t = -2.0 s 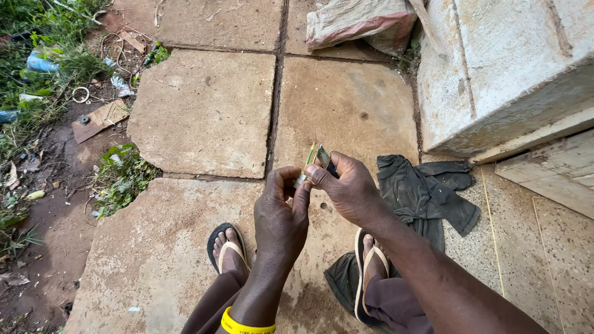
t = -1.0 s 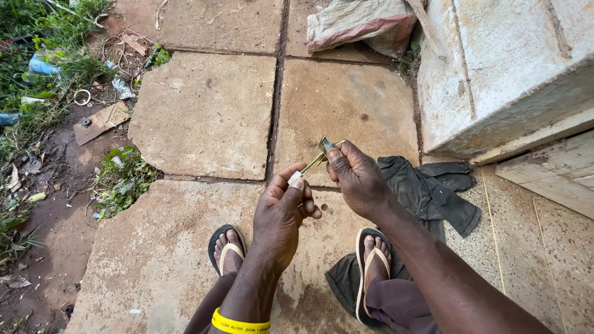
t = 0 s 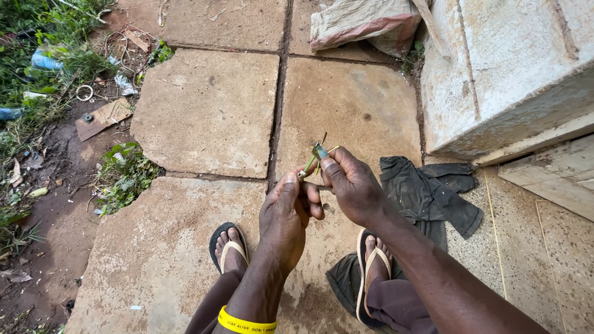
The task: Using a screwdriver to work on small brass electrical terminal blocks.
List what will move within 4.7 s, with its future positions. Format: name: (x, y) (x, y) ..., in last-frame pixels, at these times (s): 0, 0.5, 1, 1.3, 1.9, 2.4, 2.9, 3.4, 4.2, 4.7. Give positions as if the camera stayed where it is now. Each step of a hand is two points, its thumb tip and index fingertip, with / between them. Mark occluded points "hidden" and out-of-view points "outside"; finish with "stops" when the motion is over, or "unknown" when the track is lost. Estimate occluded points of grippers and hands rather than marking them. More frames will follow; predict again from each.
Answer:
small utility knife with dark handle: (320, 152) (327, 143) (331, 142) (344, 136) (327, 143) (324, 144) (323, 145) (318, 148) (311, 156) (322, 146)
left hand: (288, 175)/(314, 167) (298, 177)/(307, 168) (301, 177)/(302, 165) (299, 178)/(298, 167) (302, 177)/(305, 168) (298, 177)/(302, 168) (299, 178)/(303, 169) (292, 177)/(298, 169) (293, 175)/(299, 165) (297, 177)/(303, 166)
right hand: (327, 162)/(326, 175) (337, 152)/(333, 164) (339, 151)/(340, 159) (352, 146)/(348, 155) (334, 151)/(328, 158) (332, 154)/(323, 164) (329, 155)/(320, 166) (324, 158)/(317, 169) (319, 165)/(311, 173) (327, 156)/(323, 164)

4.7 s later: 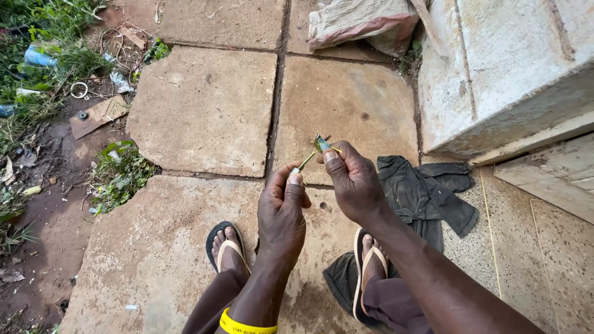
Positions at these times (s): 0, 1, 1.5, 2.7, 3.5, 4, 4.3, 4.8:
small utility knife with dark handle: (322, 145) (324, 149) (319, 148) (304, 162) (321, 146) (318, 148) (302, 162) (341, 137)
right hand: (327, 155)/(323, 162) (329, 157)/(321, 164) (323, 158)/(318, 166) (313, 170)/(308, 177) (327, 156)/(321, 163) (323, 160)/(314, 170) (309, 172)/(304, 183) (345, 150)/(332, 154)

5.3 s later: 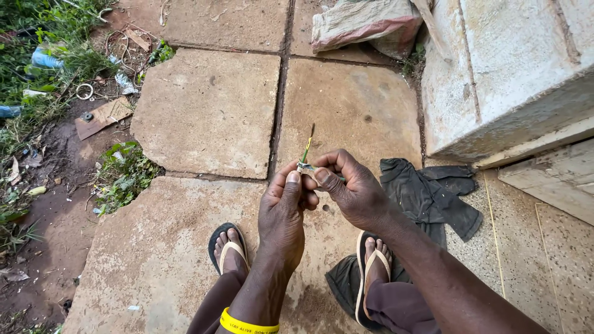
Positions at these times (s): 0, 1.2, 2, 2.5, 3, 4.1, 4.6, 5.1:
small utility knife with dark handle: (309, 170) (356, 137) (354, 140) (337, 144) (325, 148) (314, 156) (310, 162) (307, 167)
small terminal block with wire: (300, 168) (317, 177) (318, 175) (304, 171) (305, 173) (299, 174) stops
left hand: (294, 174)/(303, 160) (317, 183)/(323, 171) (312, 179)/(326, 173) (304, 176)/(309, 165) (306, 177)/(310, 166) (297, 176)/(307, 168) stops
right hand: (320, 176)/(316, 168) (346, 149)/(342, 153) (342, 150)/(342, 162) (346, 153)/(333, 161) (333, 156)/(324, 166) (322, 166)/(312, 175) (317, 170)/(312, 178) (313, 174)/(312, 184)

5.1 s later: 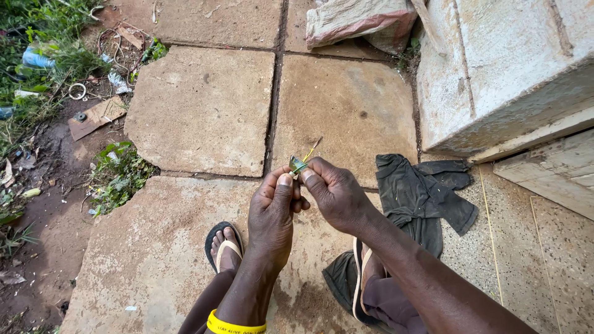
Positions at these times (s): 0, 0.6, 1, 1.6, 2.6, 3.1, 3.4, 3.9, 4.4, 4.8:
small utility knife with dark handle: (299, 165) (341, 136) (327, 151) (319, 145) (310, 144) (311, 143) (311, 143) (312, 143) (320, 144) (313, 149)
left hand: (286, 175)/(298, 167) (288, 176)/(299, 164) (289, 175)/(309, 166) (296, 177)/(299, 162) (332, 171)/(342, 160) (347, 195)/(359, 190) (305, 174)/(316, 165) (285, 172)/(293, 154) (301, 181)/(306, 161) (296, 180)/(302, 161)
right hand: (305, 173)/(305, 183) (344, 150)/(330, 155) (314, 162)/(310, 159) (331, 153)/(319, 168) (326, 146)/(318, 148) (351, 156)/(346, 153) (304, 141)/(299, 138) (320, 156)/(307, 163) (328, 154)/(317, 166) (319, 159)/(313, 174)

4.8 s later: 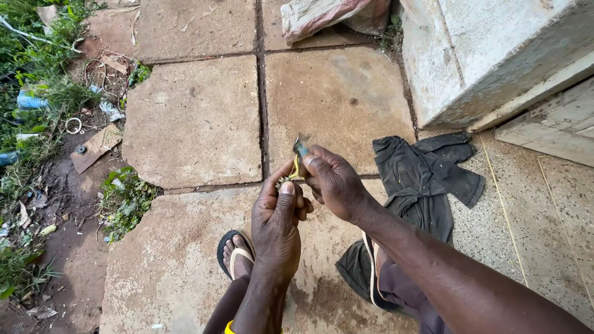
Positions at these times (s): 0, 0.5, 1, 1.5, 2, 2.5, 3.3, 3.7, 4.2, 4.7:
small utility knife with dark handle: (302, 149) (310, 153) (314, 148) (311, 154) (317, 151) (307, 166) (300, 170) (309, 163) (300, 168) (297, 177)
small terminal block with wire: (283, 181) (282, 176) (292, 177) (292, 179) (280, 187) (282, 184) (288, 183) (301, 180) (292, 184) (293, 192)
left hand: (288, 183)/(293, 162) (288, 182)/(287, 160) (297, 185)/(289, 157) (294, 187)/(291, 184) (267, 182)/(279, 169) (267, 180)/(277, 173) (257, 178)/(265, 175) (173, 193)/(197, 195) (281, 181)/(284, 171) (238, 178)/(248, 194)
right hand: (310, 158)/(306, 174) (302, 169)/(297, 163) (303, 163)/(301, 163) (303, 173)/(302, 177) (304, 167)/(308, 175) (290, 188)/(289, 172) (291, 189)/(300, 187) (308, 184)/(309, 182) (301, 185)/(297, 186) (296, 195)/(296, 193)

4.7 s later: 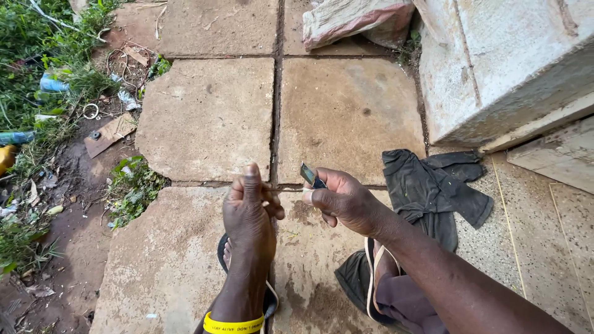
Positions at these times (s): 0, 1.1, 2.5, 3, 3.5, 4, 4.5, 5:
small utility knife with dark handle: (311, 176) (333, 161) (329, 168) (326, 160) (328, 161) (323, 172) (334, 163) (328, 165)
small terminal block with wire: (305, 190) (324, 175) (317, 178) (311, 181) (315, 183) (314, 183) (308, 181) (317, 188)
left hand: (253, 171)/(261, 188) (278, 187)/(292, 212) (293, 189)/(296, 198) (299, 191)/(297, 200) (306, 194)/(300, 167) (306, 193)/(308, 191) (298, 190)/(297, 189) (311, 195)/(313, 192)
right hand: (308, 193)/(308, 192) (327, 179)/(323, 176) (317, 190)/(311, 179) (314, 175)/(322, 181) (317, 175)/(321, 181) (314, 193)/(312, 188) (315, 189)/(314, 169) (318, 181)/(323, 190)

